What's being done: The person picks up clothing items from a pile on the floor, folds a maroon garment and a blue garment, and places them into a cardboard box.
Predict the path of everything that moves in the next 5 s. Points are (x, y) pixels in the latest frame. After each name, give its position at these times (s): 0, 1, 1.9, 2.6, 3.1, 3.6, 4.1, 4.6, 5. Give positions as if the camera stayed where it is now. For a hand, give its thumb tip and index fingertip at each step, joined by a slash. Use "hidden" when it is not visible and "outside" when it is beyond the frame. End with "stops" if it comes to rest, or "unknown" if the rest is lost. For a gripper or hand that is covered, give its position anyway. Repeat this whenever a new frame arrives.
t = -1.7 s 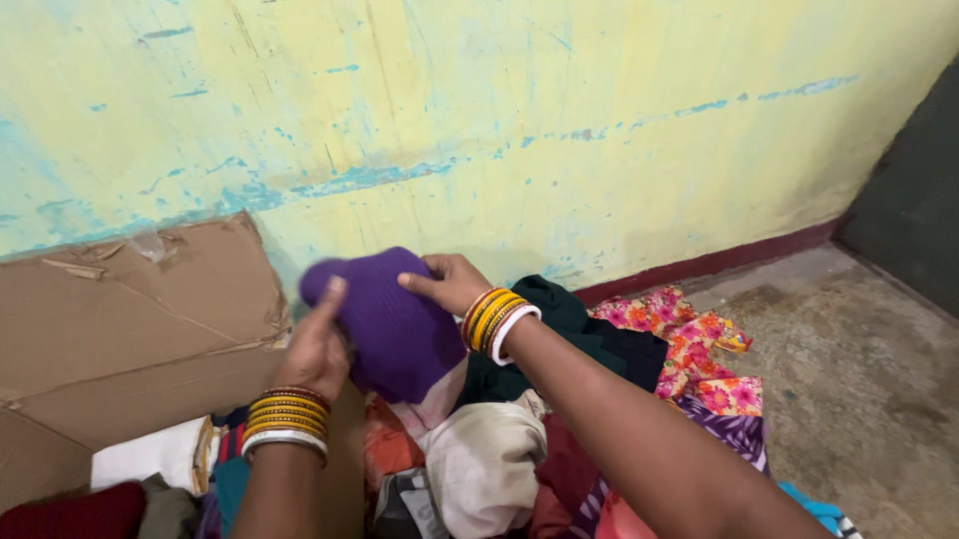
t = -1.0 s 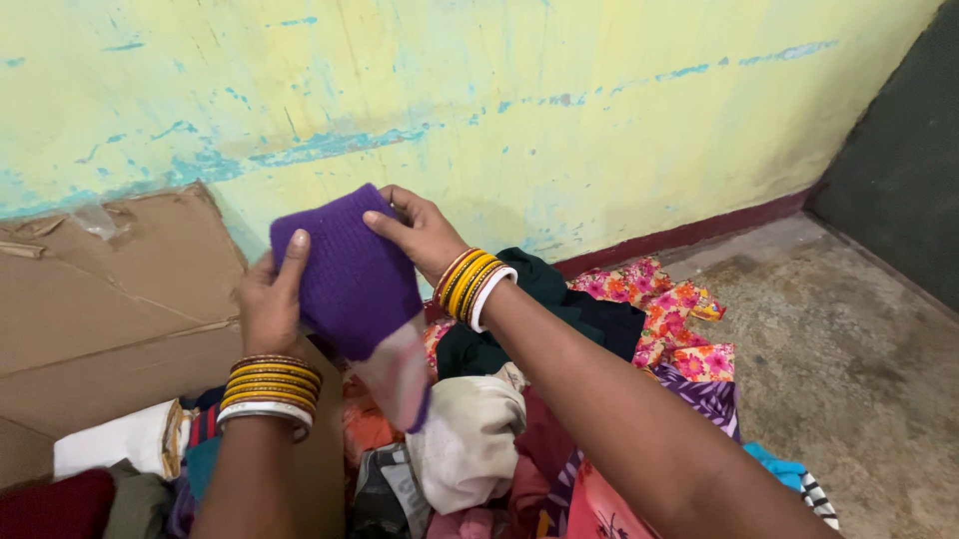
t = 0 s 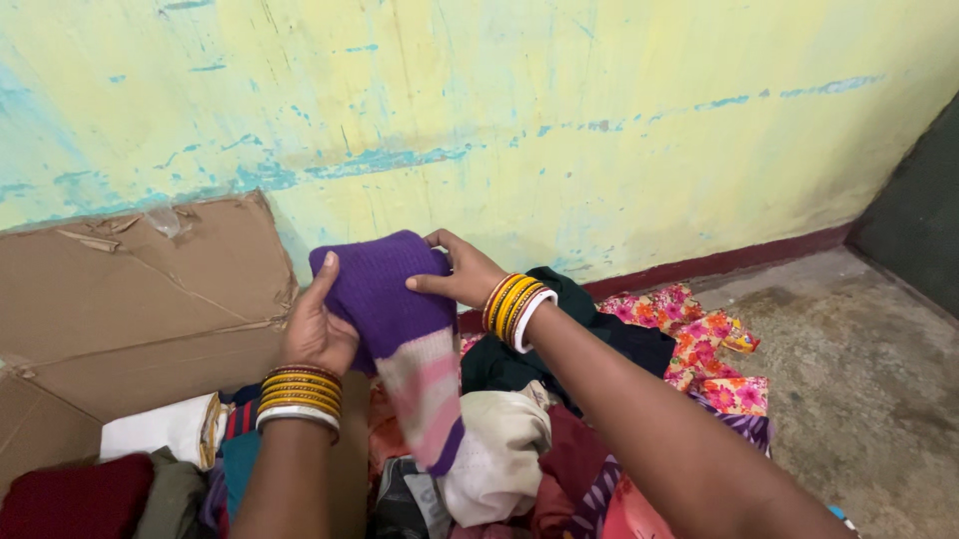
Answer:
purple knit garment with pink stripes: (402, 326) (428, 330) (398, 319) (402, 310) (429, 305) (401, 369) (392, 305) stops
left hand: (332, 254)/(352, 248) (389, 285)/(390, 303) (390, 290)/(342, 259) (404, 309)/(359, 254) (415, 333)/(413, 306) (365, 298)/(391, 307) (357, 260)/(380, 261) (366, 282)/(373, 279) (393, 270)/(390, 273)
right hand: (409, 281)/(418, 245) (431, 243)/(435, 244) (415, 301)/(394, 224) (406, 252)/(408, 231) (441, 212)/(443, 200) (390, 373)/(372, 304) (397, 270)/(400, 276) (398, 293)/(401, 269) (407, 302)/(406, 264)

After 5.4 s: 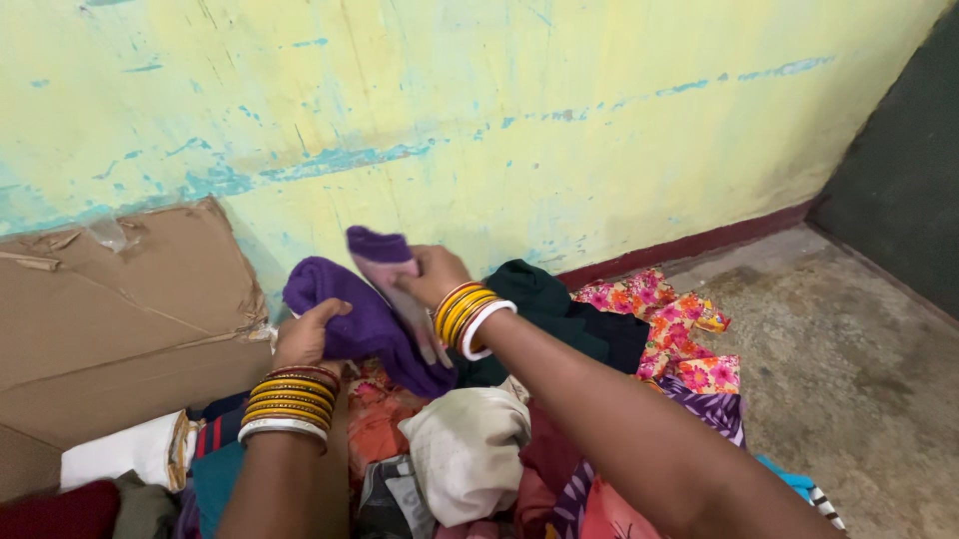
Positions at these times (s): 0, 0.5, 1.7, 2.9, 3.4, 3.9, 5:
purple knit garment with pink stripes: (375, 317) (393, 323) (392, 326) (312, 285) (278, 268) (337, 298) (389, 297)
left hand: (339, 305)/(345, 307) (351, 307)/(346, 313) (364, 283)/(363, 269) (286, 272)/(292, 259) (265, 273)/(280, 257) (334, 279)/(288, 259) (357, 302)/(352, 288)
right hand: (393, 280)/(396, 260) (400, 262)/(404, 248) (389, 234)/(377, 236) (403, 329)/(400, 295) (369, 256)/(378, 249) (387, 264)/(413, 239) (389, 252)/(395, 228)

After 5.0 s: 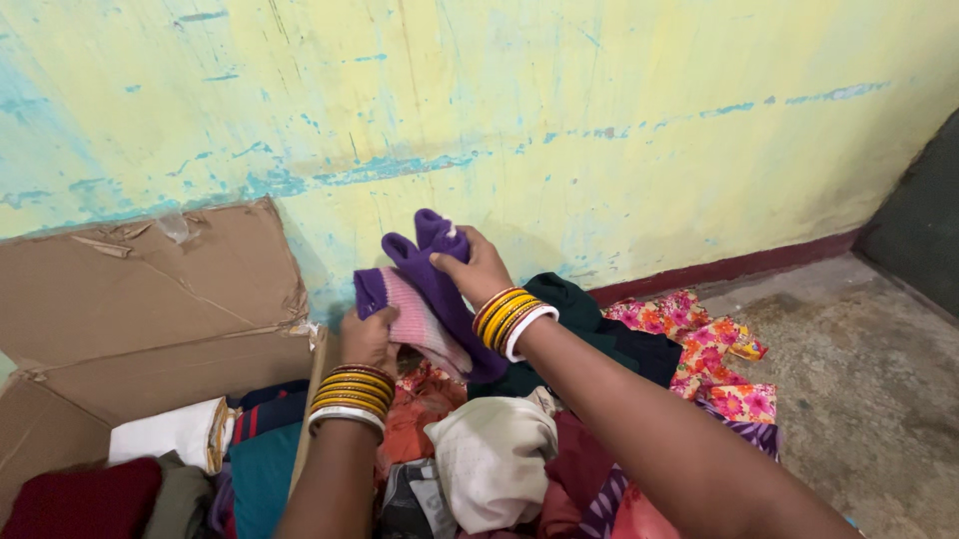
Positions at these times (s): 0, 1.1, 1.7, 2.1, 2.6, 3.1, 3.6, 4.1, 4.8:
purple knit garment with pink stripes: (429, 304) (425, 304) (382, 277) (380, 282) (406, 317) (393, 303) (326, 281) (316, 281) (314, 291)
left hand: (398, 307)/(393, 293) (361, 297)/(350, 289) (382, 265)/(382, 254) (358, 277)/(362, 269) (321, 270)/(354, 254) (353, 274)/(371, 263) (312, 276)/(324, 263) (299, 275)/(311, 263) (267, 286)/(275, 274)
right hand: (432, 261)/(439, 237) (446, 249)/(462, 221) (396, 266)/(384, 246) (390, 276)/(376, 257) (414, 277)/(418, 278) (424, 322)/(416, 288) (383, 301)/(391, 253) (392, 365)/(376, 286) (403, 295)/(406, 281)

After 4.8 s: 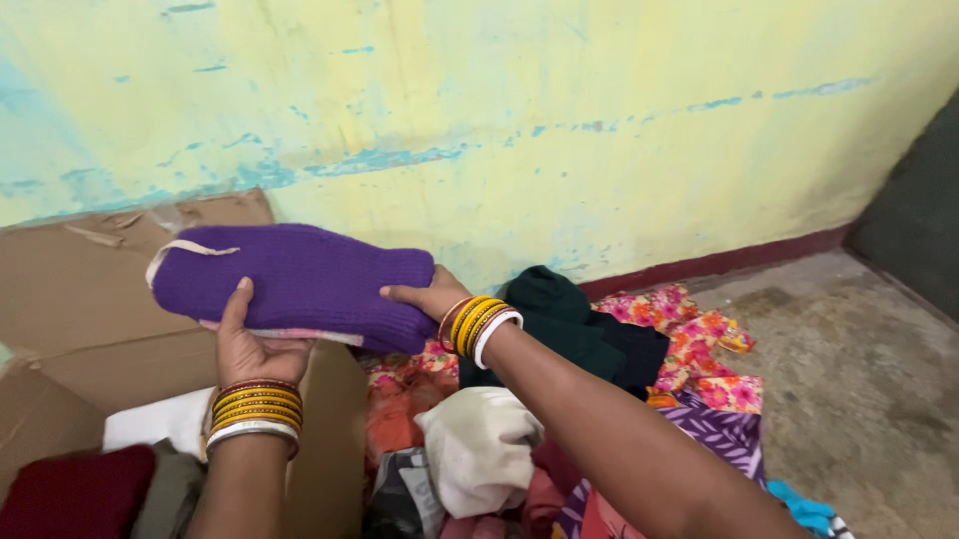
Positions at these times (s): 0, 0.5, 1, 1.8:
purple knit garment with pink stripes: (297, 284) (239, 325) (208, 378) (240, 390)
left hand: (250, 279)/(258, 267) (145, 324)/(165, 311) (129, 385)/(148, 378) (202, 402)/(213, 403)
right hand: (385, 288)/(390, 275) (334, 318)/(354, 294) (288, 358)/(319, 321) (312, 369)/(300, 339)

